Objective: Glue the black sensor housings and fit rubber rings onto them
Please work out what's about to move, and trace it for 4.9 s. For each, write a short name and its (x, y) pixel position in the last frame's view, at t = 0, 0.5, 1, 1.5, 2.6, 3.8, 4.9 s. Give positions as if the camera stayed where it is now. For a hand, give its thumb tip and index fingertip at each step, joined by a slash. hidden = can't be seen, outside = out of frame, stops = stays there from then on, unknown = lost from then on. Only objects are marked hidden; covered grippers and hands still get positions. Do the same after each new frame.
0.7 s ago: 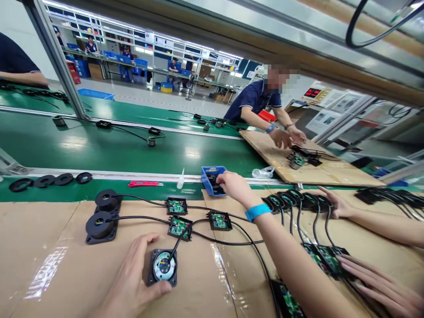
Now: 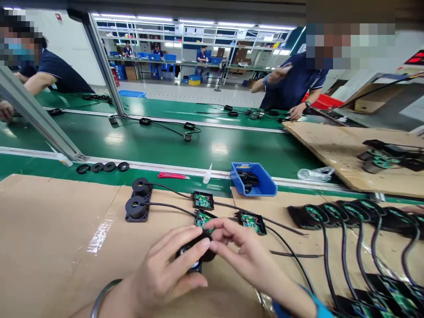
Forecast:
black sensor housing with cabled circuit box: (192, 258) (191, 257) (191, 265) (192, 265) (193, 261) (190, 261) (199, 268)
black rubber ring cap: (204, 246) (185, 243) (185, 261) (191, 261) (193, 256) (190, 257) (201, 272)
left hand: (205, 281)/(207, 245) (190, 254)/(195, 233) (187, 273)/(193, 251) (196, 276)/(201, 274) (201, 273)/(202, 269) (196, 267)/(193, 279) (204, 256)/(203, 231)
right hand: (211, 238)/(208, 230) (195, 260)/(195, 229) (198, 273)/(207, 258) (201, 269)/(206, 259) (229, 264)/(210, 260) (210, 282)/(199, 277) (210, 271)/(199, 243)

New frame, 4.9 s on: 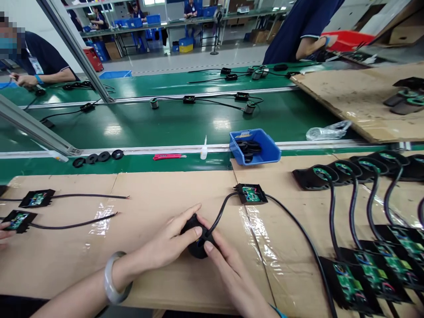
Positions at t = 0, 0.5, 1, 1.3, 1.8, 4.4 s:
black sensor housing with cabled circuit box: (197, 238) (200, 242) (197, 243) (195, 236) (190, 221) hidden
black rubber ring cap: (199, 242) (201, 243) (197, 243) (195, 239) (192, 223) hidden
left hand: (201, 228)/(200, 205) (201, 230)/(210, 215) (196, 230)/(204, 218) (200, 223)/(203, 219) (200, 210)/(200, 216) unknown
right hand: (206, 241)/(197, 217) (203, 240)/(194, 219) (195, 241)/(188, 224) (197, 234)/(190, 217) (216, 231)/(204, 230) unknown

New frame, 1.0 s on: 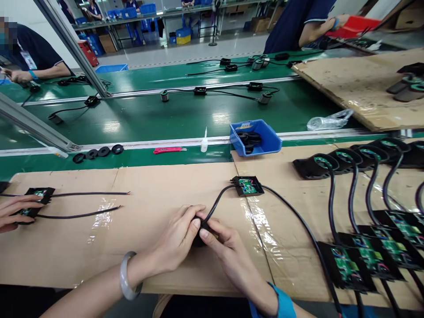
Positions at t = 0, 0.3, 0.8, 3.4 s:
black sensor housing with cabled circuit box: (199, 231) (197, 225) (192, 211) hidden
black rubber ring cap: (199, 231) (198, 228) (194, 213) hidden
left hand: (198, 220)/(205, 209) (202, 213)/(205, 209) (201, 200)/(202, 206) unknown
right hand: (198, 229)/(190, 214) (200, 222)/(192, 207) (218, 219)/(206, 219) unknown

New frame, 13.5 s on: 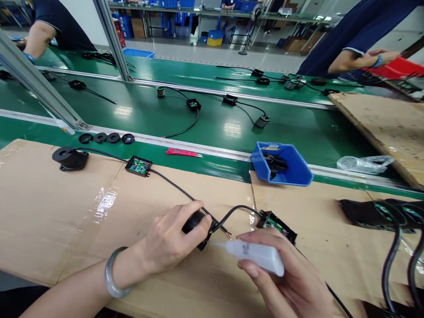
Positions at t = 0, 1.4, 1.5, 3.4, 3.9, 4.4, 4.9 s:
white glue bottle: (256, 256) (256, 272) (256, 273) (246, 274) (243, 281) (298, 284) (241, 157)
black sensor housing with cabled circuit box: (198, 228) (199, 229) (199, 230) (204, 236) (205, 238) (205, 235) (201, 235)
left hand: (197, 223)/(208, 219) (201, 226)/(210, 223) (201, 226)/(210, 224) (225, 270)/(209, 227) (226, 272)/(211, 230) (223, 266)/(209, 222) (204, 252)/(203, 226)
right hand: (242, 257)/(240, 243) (240, 267)/(240, 254) (240, 268)/(241, 255) (233, 267)/(231, 248) (230, 273)/(228, 257) (258, 275)/(266, 249) (234, 157)/(238, 152)

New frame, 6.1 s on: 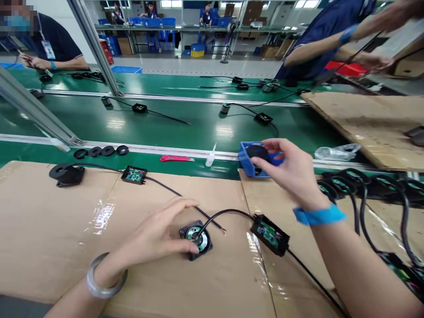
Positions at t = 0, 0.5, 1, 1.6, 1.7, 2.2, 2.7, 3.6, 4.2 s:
black rubber ring cap: (258, 155) (192, 242) (191, 235) (200, 237) (200, 237) (201, 237) (197, 238) (198, 239) (195, 233)
left hand: (200, 247)/(202, 206) (205, 268)/(199, 235) (199, 246)/(198, 236) (210, 253)/(209, 247) (211, 251)/(209, 247) (210, 244)/(210, 244) (203, 254)/(202, 257) (168, 232)/(188, 208) (199, 252)/(206, 242)
right hand: (249, 158)/(255, 148) (201, 253)/(208, 250) (213, 242)/(215, 229) (227, 236)/(218, 232) (228, 236)/(218, 232) (228, 237)/(218, 232) (225, 256)/(209, 251) (213, 266)/(199, 250) (229, 268)/(209, 259)

